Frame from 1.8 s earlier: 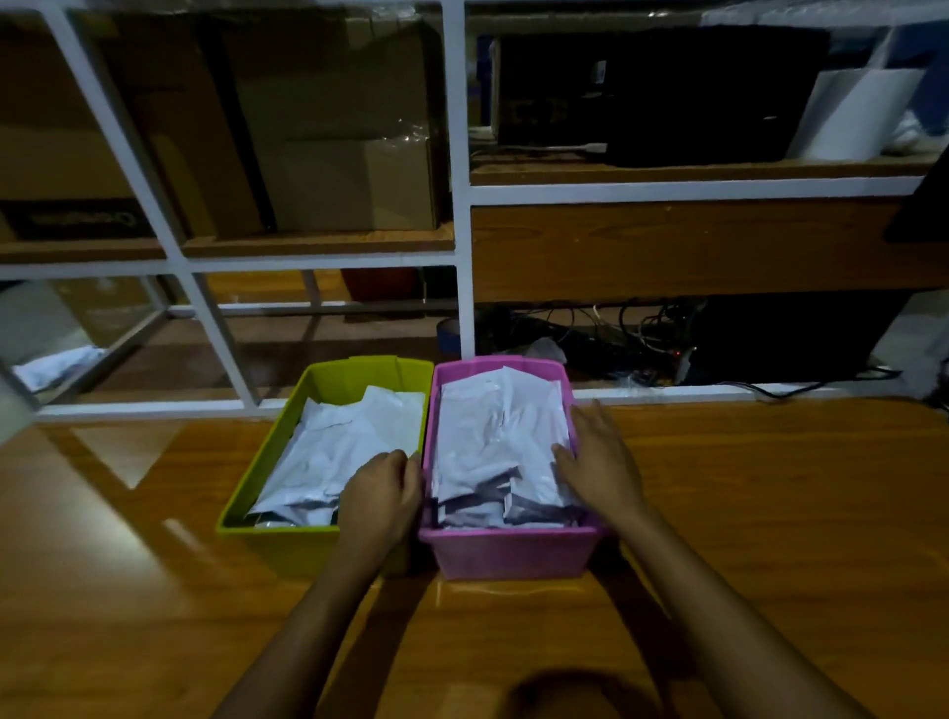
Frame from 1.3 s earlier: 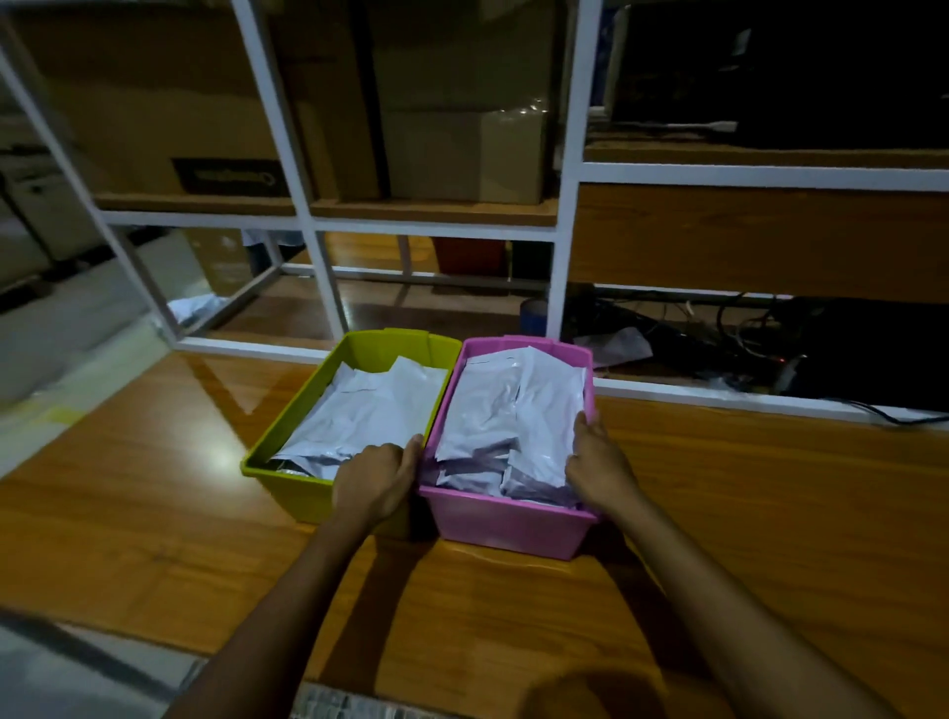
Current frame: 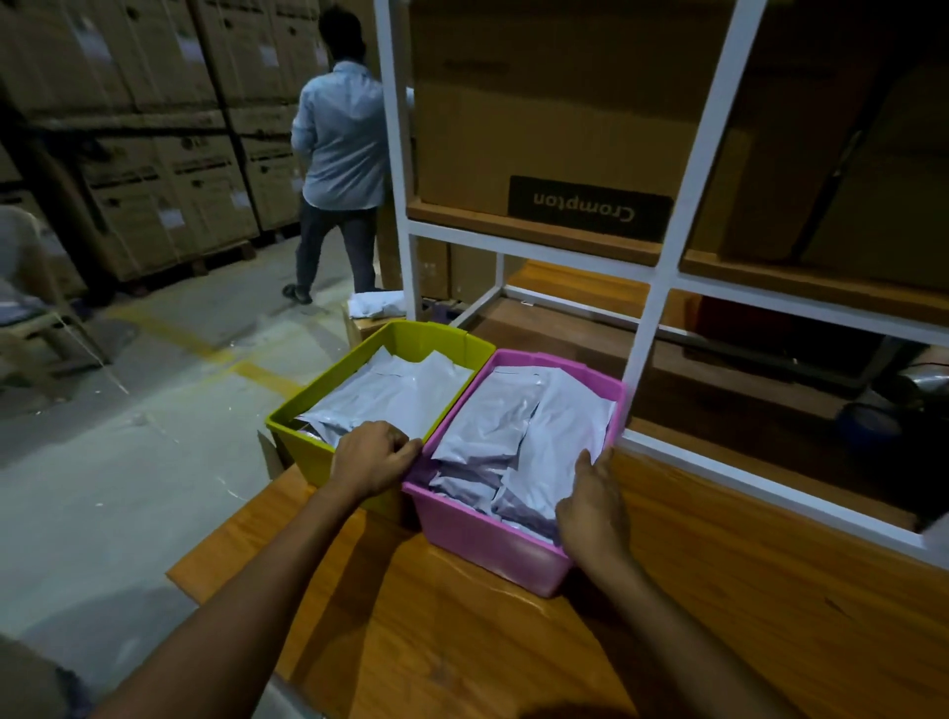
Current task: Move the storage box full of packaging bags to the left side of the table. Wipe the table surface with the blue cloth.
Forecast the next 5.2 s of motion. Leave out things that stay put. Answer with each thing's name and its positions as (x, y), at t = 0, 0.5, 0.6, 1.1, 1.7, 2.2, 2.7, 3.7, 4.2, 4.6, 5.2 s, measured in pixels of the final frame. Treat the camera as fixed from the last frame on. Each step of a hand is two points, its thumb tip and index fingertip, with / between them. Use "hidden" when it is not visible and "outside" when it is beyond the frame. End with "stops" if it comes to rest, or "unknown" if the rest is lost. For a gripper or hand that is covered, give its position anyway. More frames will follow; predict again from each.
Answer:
yellow storage box with white bags: (381, 406) (362, 392) (364, 391) (365, 394) (411, 474) hidden hidden hidden hidden hidden hidden
pink storage box with white bags: (516, 463) (511, 448) (510, 449) (505, 446) (480, 417) (480, 417) hidden hidden hidden hidden hidden
left hand: (416, 439)/(380, 462) (400, 425)/(368, 452) (402, 422)/(370, 449) (409, 413)/(395, 431) (712, 549)/(686, 472) unknown
right hand: (567, 494)/(589, 442) (540, 475)/(565, 421) (541, 477)/(564, 421) (539, 469)/(562, 419) (774, 599)/(856, 518) unknown

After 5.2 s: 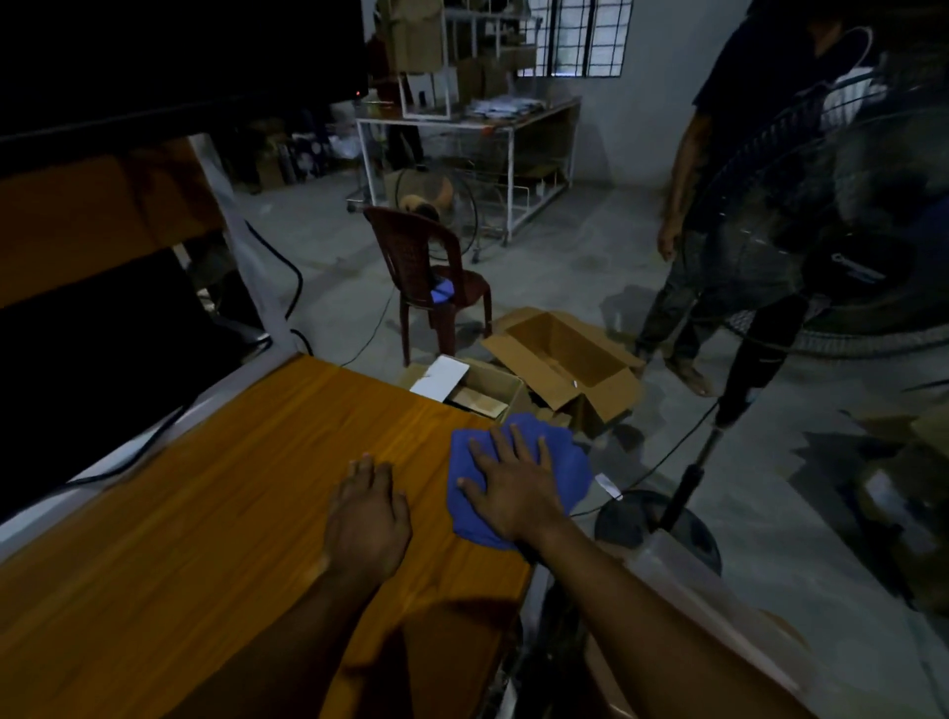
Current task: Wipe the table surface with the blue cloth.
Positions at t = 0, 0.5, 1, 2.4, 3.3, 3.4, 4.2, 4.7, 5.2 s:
blue cloth: (516, 477) (477, 469) (388, 464) (231, 449) (299, 488) (252, 553) (451, 661) outside outside
left hand: (401, 485)/(385, 457) (342, 503)/(318, 467) (279, 497)/(238, 472) (98, 532)/(84, 525) (95, 652)/(58, 611) (92, 662)/(56, 620) outside outside outside
right hand: (463, 475)/(471, 435) (400, 482)/(414, 437) (320, 495)/(329, 446) (154, 473)/(185, 424) (240, 509)/(258, 456) (183, 594)/(195, 524) (369, 686)/(378, 589) outside outside/(172, 700)

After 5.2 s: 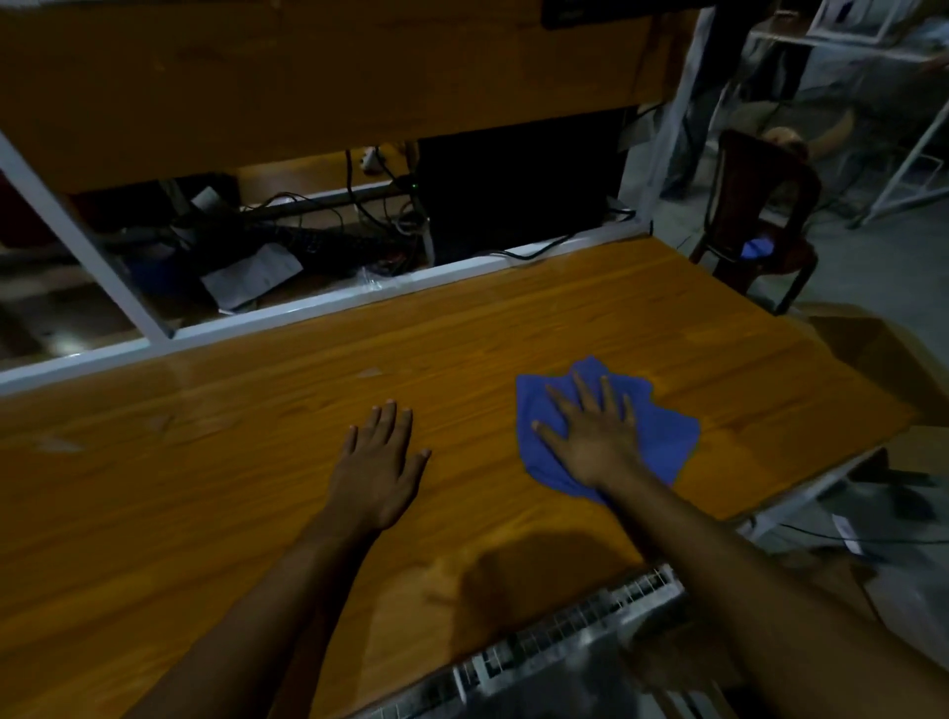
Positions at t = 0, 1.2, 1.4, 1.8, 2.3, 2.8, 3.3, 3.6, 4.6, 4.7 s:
blue cloth: (601, 430) (470, 314) (452, 331) (407, 336) (419, 360) (453, 438) (490, 563) (401, 671) (317, 439) (351, 396)
left hand: (425, 447)/(405, 404) (360, 341)/(342, 330) (346, 353)/(335, 333) (294, 366)/(273, 352) (280, 415)/(260, 391) (273, 487)/(250, 452) (236, 615)/(223, 559) (161, 707)/(155, 630) (159, 456)/(129, 438) (156, 436)/(126, 420)
right hand: (535, 422)/(554, 382) (419, 308)/(437, 283) (416, 344)/(405, 320) (351, 340)/(366, 308) (361, 363)/(380, 329) (385, 442)/(410, 398) (406, 564)/(436, 500) outside/(336, 626) (256, 467)/(265, 425) (283, 406)/(308, 368)

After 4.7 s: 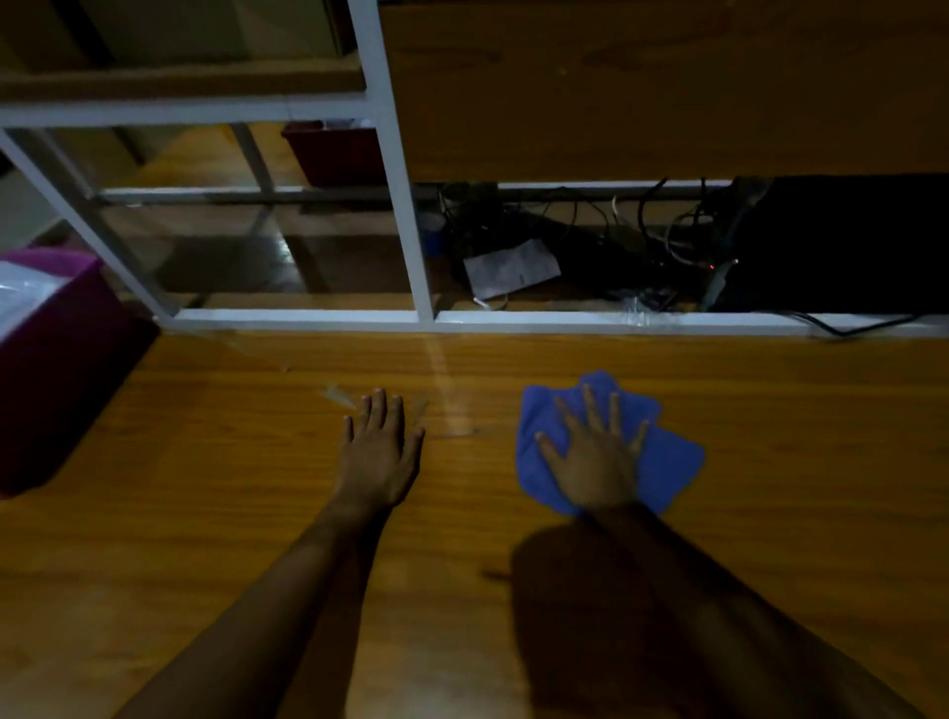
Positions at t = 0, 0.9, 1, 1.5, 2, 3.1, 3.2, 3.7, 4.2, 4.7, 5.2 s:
blue cloth: (602, 448) (435, 380) (429, 387) (417, 450) (400, 601) (287, 589) (340, 513) (379, 419) (273, 372) (180, 382) (137, 450)
left hand: (420, 424)/(393, 394) (322, 395)/(306, 374) (320, 395)/(305, 376) (317, 423)/(314, 396) (250, 583)/(259, 529) (101, 611)/(112, 558) (105, 579)/(115, 530) (146, 455)/(142, 428) (114, 461)/(105, 458) (59, 523)/(46, 512) outside
right hand: (535, 437)/(559, 397) (377, 378)/(395, 348) (381, 394)/(386, 365) (368, 467)/(376, 428) (345, 640)/(348, 567) (216, 628)/(237, 554) (267, 522)/(297, 468) (323, 403)/(362, 373) (214, 372)/(242, 339) (109, 402)/(125, 370) (61, 487)/(75, 455)

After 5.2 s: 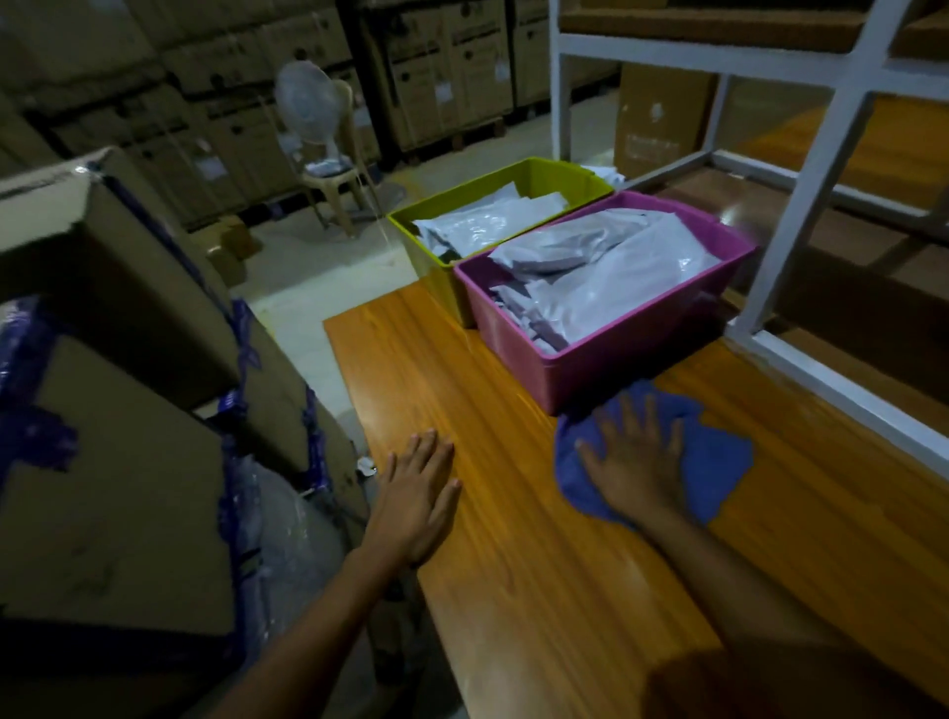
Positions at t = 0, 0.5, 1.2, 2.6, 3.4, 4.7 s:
blue cloth: (648, 457) (510, 493) (454, 445) (379, 332) (416, 390) outside
left hand: (456, 478)/(446, 437) (414, 433)/(407, 404) (383, 404)/(365, 381) (341, 274)/(350, 296) (368, 325)/(367, 309) (605, 630)/(628, 571)
right hand: (584, 444)/(598, 414) (451, 489)/(470, 447) (402, 446)/(415, 415) (344, 334)/(354, 309) (374, 400)/(392, 363) outside/(775, 677)

